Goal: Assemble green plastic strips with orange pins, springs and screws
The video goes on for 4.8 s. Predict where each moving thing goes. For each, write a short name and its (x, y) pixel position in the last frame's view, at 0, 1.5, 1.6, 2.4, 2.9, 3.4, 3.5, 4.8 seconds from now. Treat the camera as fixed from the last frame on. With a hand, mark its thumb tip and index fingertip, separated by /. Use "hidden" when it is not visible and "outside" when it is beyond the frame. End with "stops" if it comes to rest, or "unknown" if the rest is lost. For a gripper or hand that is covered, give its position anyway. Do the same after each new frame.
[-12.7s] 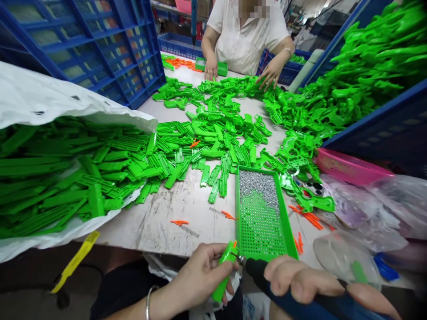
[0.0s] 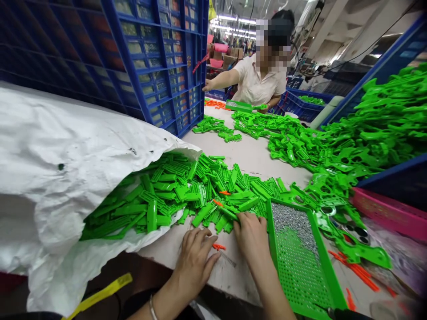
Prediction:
green plastic strip: hidden (196, 260) (199, 250) hidden hidden hidden hidden hidden
green plastic strip: hidden hidden hidden hidden hidden (211, 185) (208, 200) hidden
left hand: (216, 252)/(219, 240) (203, 238)/(211, 247) (201, 235)/(209, 239) (193, 243)/(198, 235) (196, 245)/(200, 233) (198, 238)/(200, 223) (198, 234)/(202, 220) (203, 244)/(214, 242)
right hand: (237, 222)/(235, 219) (205, 240)/(199, 229) (210, 237)/(205, 237) (207, 194)/(208, 191) (201, 182)/(202, 178) (213, 189)/(214, 184) (211, 207)/(211, 202) (235, 206)/(231, 200)

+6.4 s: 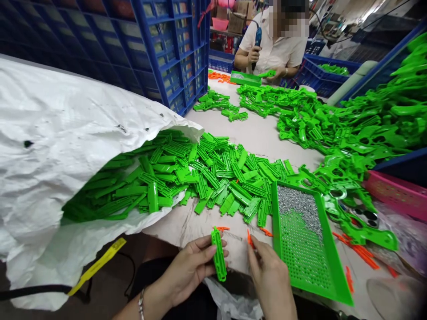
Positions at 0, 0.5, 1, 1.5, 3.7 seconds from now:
blue electric screwdriver: hidden (366, 308) (366, 308) (366, 308) outside
green plastic strip: (219, 254) (227, 254) (224, 254) (207, 243) (288, 297)
orange pin with spring: (250, 239) (228, 238) (222, 234) (207, 229) (298, 273)
green plastic cover strip: hidden hidden (233, 207) (228, 211) (300, 298)
left hand: (219, 248)/(224, 239) (227, 254)/(230, 237) (224, 247)/(230, 237) (206, 235)/(211, 229) (309, 299)/(307, 298)
right hand: (248, 246)/(245, 238) (235, 252)/(227, 239) (233, 252)/(222, 237) (235, 218)/(226, 211) outside

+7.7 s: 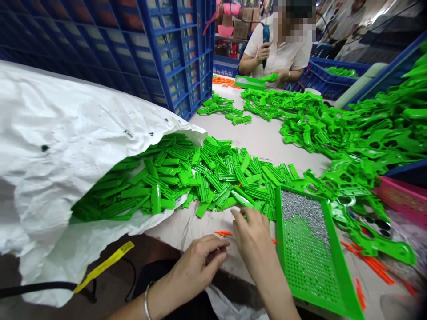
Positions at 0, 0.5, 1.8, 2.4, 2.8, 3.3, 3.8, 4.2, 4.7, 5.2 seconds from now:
bunch of green plastic strips: hidden (196, 216) (188, 231) (190, 226) (190, 235) (195, 236) (199, 242) (196, 247) (200, 233) (197, 243)
left hand: (226, 253)/(234, 247) (203, 220)/(207, 212) (186, 220)/(193, 212) (193, 214)/(195, 207) (190, 219)/(196, 213) (193, 219)/(201, 213) (202, 222)/(206, 222) (198, 226)/(205, 224) (202, 218)/(204, 210) (199, 230)/(202, 224)
right hand: (238, 226)/(231, 216) (209, 222)/(204, 219) (213, 165)/(214, 162) (220, 207)/(213, 200) (225, 176)/(223, 172) (226, 176)/(222, 173) (224, 189)/(218, 186) (230, 162)/(229, 158) (218, 207)/(213, 203) (233, 179)/(231, 178)

